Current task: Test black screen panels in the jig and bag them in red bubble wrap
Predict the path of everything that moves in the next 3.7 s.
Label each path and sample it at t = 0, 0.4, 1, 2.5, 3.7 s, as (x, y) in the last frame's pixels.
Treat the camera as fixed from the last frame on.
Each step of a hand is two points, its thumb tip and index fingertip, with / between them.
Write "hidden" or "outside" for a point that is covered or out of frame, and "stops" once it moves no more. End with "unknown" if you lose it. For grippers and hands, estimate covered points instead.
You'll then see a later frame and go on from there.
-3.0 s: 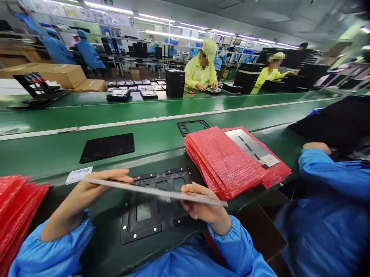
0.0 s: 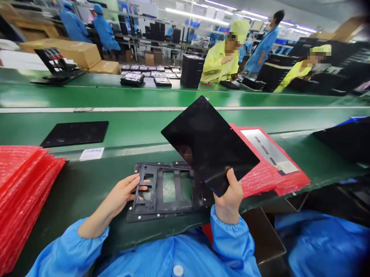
black screen panel: (209, 145) (203, 150) (169, 186) (171, 187) (163, 187)
left hand: (142, 179)/(146, 174) (139, 181)/(140, 175) (141, 182)/(141, 169) (143, 187)/(140, 178) (148, 197)/(140, 177)
right hand: (229, 168)/(230, 160) (221, 170)/(232, 159) (190, 181)/(195, 168) (189, 183)/(196, 173) (171, 187)/(174, 170)

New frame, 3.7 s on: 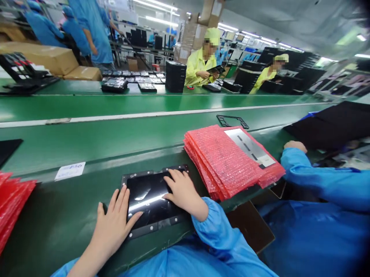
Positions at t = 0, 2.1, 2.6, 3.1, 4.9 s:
black screen panel: (155, 198) (147, 191) (130, 135) (124, 140) (29, 166)
left hand: (138, 211)/(129, 190) (120, 203)/(134, 195) (119, 136)/(118, 136) (147, 134)/(145, 135) unknown
right hand: (163, 196)/(165, 178) (185, 189)/(185, 171) (219, 202)/(211, 191) (236, 161)/(232, 157) (174, 180)/(173, 165)

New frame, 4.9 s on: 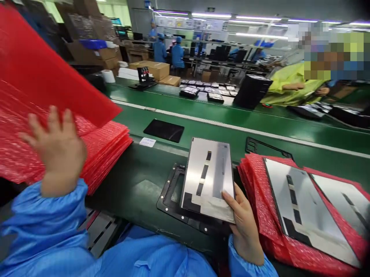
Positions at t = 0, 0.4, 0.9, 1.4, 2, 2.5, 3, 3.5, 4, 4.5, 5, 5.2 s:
black screen panel: (209, 178) (206, 184) (180, 195) (191, 185) (196, 183) (195, 180) (195, 178) (194, 178) (198, 175) (200, 175) (201, 180) (199, 181)
black plastic frame: (269, 150) (269, 150) (269, 150) (269, 150) (269, 150) (269, 150) (269, 150) (269, 150) (269, 150) (269, 150) (221, 137) (212, 137)
red bubble wrap bag: (49, 85) (61, 150) (87, 142) stops
left hand: (84, 134)/(69, 115) (110, 147)/(90, 134) (167, 171)/(173, 165) (175, 160)/(174, 165) (176, 175)/(182, 172) outside (210, 192)/(231, 198) (193, 133)/(200, 138) (178, 123)/(184, 131) (202, 131)/(199, 128) (200, 129)/(197, 129) (186, 128)/(188, 131)
right hand: (223, 189)/(224, 175) (222, 192)/(222, 179) (201, 210)/(188, 214) (224, 192)/(216, 184) (223, 192)/(220, 183) (223, 190)/(224, 190) (229, 187)/(216, 186) (227, 187)/(221, 185) (230, 187)/(224, 183) (234, 187)/(227, 183) (234, 188)/(225, 183) (232, 190)/(225, 183)

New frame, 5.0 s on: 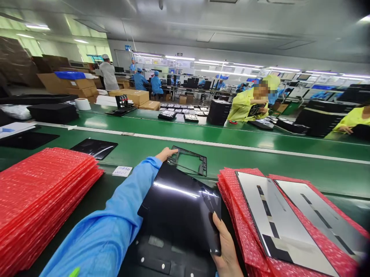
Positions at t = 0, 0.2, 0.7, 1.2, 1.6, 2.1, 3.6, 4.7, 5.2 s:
black screen panel: (180, 208) (179, 210) (202, 202) (250, 200) (199, 211) (180, 229) (181, 231) (177, 229) (173, 230)
black plastic frame: (188, 161) (179, 163) (148, 197) (176, 226) (156, 240) hidden hidden hidden hidden
left hand: (178, 150)/(176, 150) (164, 151)/(166, 154) (137, 184)/(144, 179) (153, 208)/(156, 201) (144, 193)/(159, 201) (154, 206)/(156, 196) (155, 216)/(155, 205) (153, 241)/(155, 205) (156, 226)/(154, 202)
right hand: (212, 212)/(205, 207) (211, 214)/(205, 207) (230, 221)/(233, 209) (281, 241)/(281, 229) (229, 228)/(233, 212) (204, 231)/(214, 214) (205, 235)/(213, 220) (206, 257)/(207, 225) (179, 207)/(178, 203)

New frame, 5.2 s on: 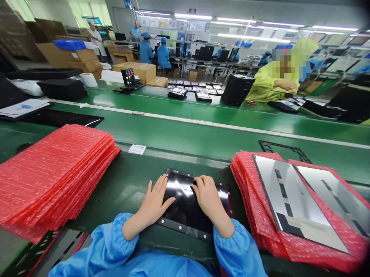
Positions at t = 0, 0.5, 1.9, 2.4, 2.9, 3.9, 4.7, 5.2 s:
black screen panel: (188, 202) (190, 198) hidden hidden (177, 133) stops
black screen panel: (292, 199) (292, 199) (292, 199) (292, 199) (287, 192) (200, 199) (190, 180) (195, 178)
black plastic frame: (284, 152) (284, 152) (284, 152) (284, 152) (284, 152) (284, 152) (284, 152) (237, 143)
left hand: (173, 198)/(169, 178) (169, 182)/(176, 181) unknown
right hand: (194, 184)/(193, 181) (218, 191)/(217, 182) (221, 207)/(217, 195) (307, 231)/(297, 221) (311, 212)/(329, 225) (237, 209)/(222, 215) (220, 190)/(216, 181) (228, 190)/(222, 182)

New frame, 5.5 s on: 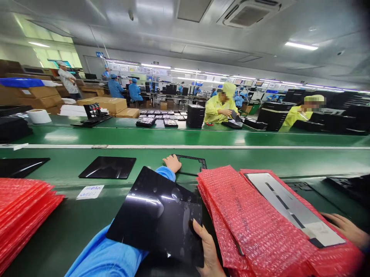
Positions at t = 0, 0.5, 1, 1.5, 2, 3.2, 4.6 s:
black screen panel: (159, 215) (157, 224) (189, 214) (225, 202) (157, 246) (163, 249) (158, 246)
black plastic frame: (191, 165) (153, 173) (143, 239) (148, 250) hidden hidden hidden
left hand: (182, 158)/(180, 157) (140, 162)/(144, 165) (119, 218)/(128, 209) (129, 231)/(131, 223) (120, 232)/(131, 213) (130, 242)/(131, 224) (127, 274)/(131, 227)
right hand: (192, 220)/(186, 211) (187, 225)/(185, 209) unknown

